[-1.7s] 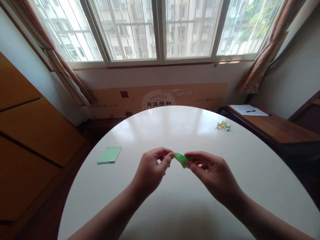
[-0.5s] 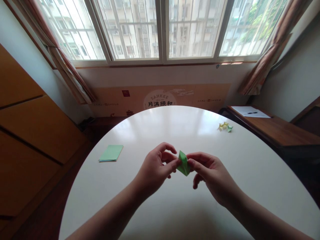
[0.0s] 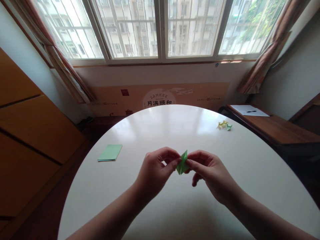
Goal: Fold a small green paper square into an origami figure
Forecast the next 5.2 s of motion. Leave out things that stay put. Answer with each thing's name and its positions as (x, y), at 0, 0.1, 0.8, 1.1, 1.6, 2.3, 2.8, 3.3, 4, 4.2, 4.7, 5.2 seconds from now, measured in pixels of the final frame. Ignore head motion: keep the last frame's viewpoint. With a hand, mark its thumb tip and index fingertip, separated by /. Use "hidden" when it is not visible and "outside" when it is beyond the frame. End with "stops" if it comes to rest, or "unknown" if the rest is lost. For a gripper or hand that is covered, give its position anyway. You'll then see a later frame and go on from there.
folded green origami paper: (182, 163) (183, 164) (186, 161) (186, 162) (184, 162) (182, 170) (183, 171) (184, 173) (182, 173) (182, 173) (183, 168) (184, 165)
left hand: (180, 161)/(180, 161) (180, 161)/(180, 162) (185, 164)/(187, 161) (185, 163)/(186, 165) (186, 159)/(181, 162) (180, 165)/(187, 163) (178, 166)/(186, 165) (184, 165)/(186, 166) (185, 163)/(184, 164) (184, 162)/(183, 165) (186, 162)/(184, 164) (188, 164)/(187, 166)
right hand: (186, 162)/(184, 163) (185, 162)/(184, 162) (188, 159)/(186, 158) (188, 160)/(186, 158) (185, 161)/(181, 163) (179, 170)/(178, 174) (177, 173)/(180, 177) (178, 172)/(182, 177) (178, 173)/(182, 179) (179, 172)/(179, 175) (180, 169)/(182, 173) (182, 169)/(181, 170)

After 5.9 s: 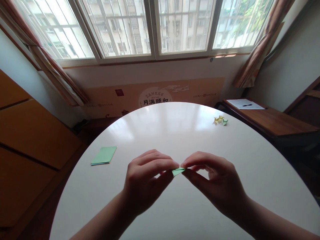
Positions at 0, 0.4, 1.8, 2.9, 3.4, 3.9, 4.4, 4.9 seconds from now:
folded green origami paper: (178, 171) (179, 171) (179, 172) (177, 179) (178, 178) (178, 168) (177, 169) (181, 175)
left hand: (174, 170)/(181, 169) (177, 171)/(181, 172) (176, 161)/(177, 167) (176, 166)/(173, 171) (179, 164)/(176, 170) (180, 165)/(173, 178) (180, 169)/(176, 178) (183, 173)/(181, 181)
right hand: (183, 172)/(182, 169) (186, 172)/(183, 172) (177, 163)/(182, 173) (174, 168)/(177, 176) (175, 165)/(177, 175) (178, 163)/(178, 171) (177, 165)/(178, 173) (179, 165)/(181, 169)

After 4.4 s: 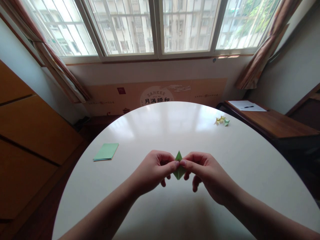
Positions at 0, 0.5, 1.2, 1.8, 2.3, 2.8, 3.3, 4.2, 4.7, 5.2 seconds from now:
folded green origami paper: (179, 166) (183, 171) (183, 175) (186, 179) (184, 178) (179, 198) (179, 200) (177, 160) (182, 162) (182, 169)
left hand: (183, 165)/(178, 175) (185, 170)/(183, 178) (186, 171)/(184, 180) (189, 177)/(183, 186) (187, 174)/(184, 183) (179, 195)/(178, 202) (179, 199)/(179, 206) (179, 159)/(179, 168) (180, 159)/(179, 160) (177, 164)/(177, 166)
right hand: (179, 162)/(180, 169) (182, 162)/(184, 166) (180, 161)/(184, 168) (194, 144)/(195, 147) (181, 168)/(185, 169) (185, 187)/(185, 187) (186, 189)/(186, 190) (177, 173)/(177, 173) (180, 166)/(182, 174) (178, 167)/(182, 176)

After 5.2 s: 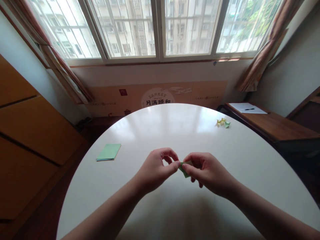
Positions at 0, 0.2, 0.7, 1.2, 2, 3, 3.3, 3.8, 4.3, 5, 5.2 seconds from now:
folded green origami paper: (185, 169) (185, 174) (186, 172) (186, 172) (187, 165) (187, 172) (187, 169) (182, 164) (182, 163) (181, 168) (178, 166)
left hand: (179, 164)/(179, 166) (176, 175)/(176, 176) (173, 170)/(172, 173) (179, 175)/(177, 178) (179, 161)/(177, 162) (182, 170)/(184, 174) (183, 169)/(183, 174) (179, 163)/(178, 169) (181, 167)/(179, 171) (180, 170)/(176, 178) (176, 168)/(172, 174)
right hand: (181, 167)/(184, 175) (182, 176)/(186, 183) (185, 172)/(186, 176) (184, 173)/(186, 180) (186, 170)/(190, 176) (188, 170)/(188, 172) (189, 169)/(190, 171) (188, 160)/(185, 161) (183, 171)/(185, 174) (186, 175)/(193, 176) (184, 176)/(181, 174)

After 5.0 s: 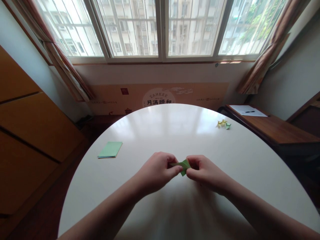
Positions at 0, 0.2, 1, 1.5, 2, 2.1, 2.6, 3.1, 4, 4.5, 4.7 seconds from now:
left hand: (182, 168)/(177, 176) (178, 166)/(173, 172) (181, 162)/(178, 167) (185, 162)/(183, 167) (184, 162)/(182, 168) (183, 159)/(181, 164) (184, 159)/(180, 165) (186, 161)/(183, 165) (183, 156)/(180, 161) (185, 161)/(182, 166) (185, 161)/(181, 167)
right hand: (188, 173)/(194, 174) (186, 174)/(183, 172) (182, 161)/(182, 165) (184, 159)/(186, 164) (193, 145)/(189, 150) (189, 151)/(185, 152) (184, 159)/(185, 167) (184, 161)/(191, 168) (181, 164)/(183, 172) (183, 161)/(186, 170) (183, 162)/(187, 170)

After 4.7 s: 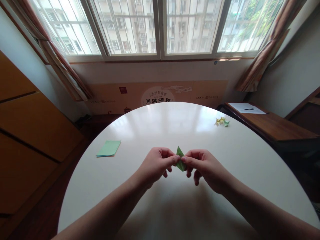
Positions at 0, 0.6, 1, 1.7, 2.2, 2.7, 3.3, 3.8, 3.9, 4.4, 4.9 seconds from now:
folded green origami paper: (180, 159) (180, 159) (178, 157) (176, 153) (184, 159) (182, 154) (181, 157) (182, 160) stops
left hand: (182, 158)/(177, 165) (182, 157)/(179, 162) (180, 155)/(180, 159) (177, 150)/(177, 152) (183, 154)/(183, 158) (179, 145)/(183, 154) (183, 154)/(181, 161) (184, 157)/(182, 165) (185, 158)/(183, 166) (181, 154)/(182, 165) (182, 156)/(185, 166)
right hand: (180, 159)/(184, 168) (180, 158)/(186, 167) (178, 158)/(180, 167) (178, 159)/(179, 166) (182, 159)/(174, 160) (184, 151)/(186, 156) (181, 156)/(184, 157) (183, 157)/(185, 156) (183, 157)/(185, 157) (182, 161)/(180, 159) (181, 161)/(184, 158)

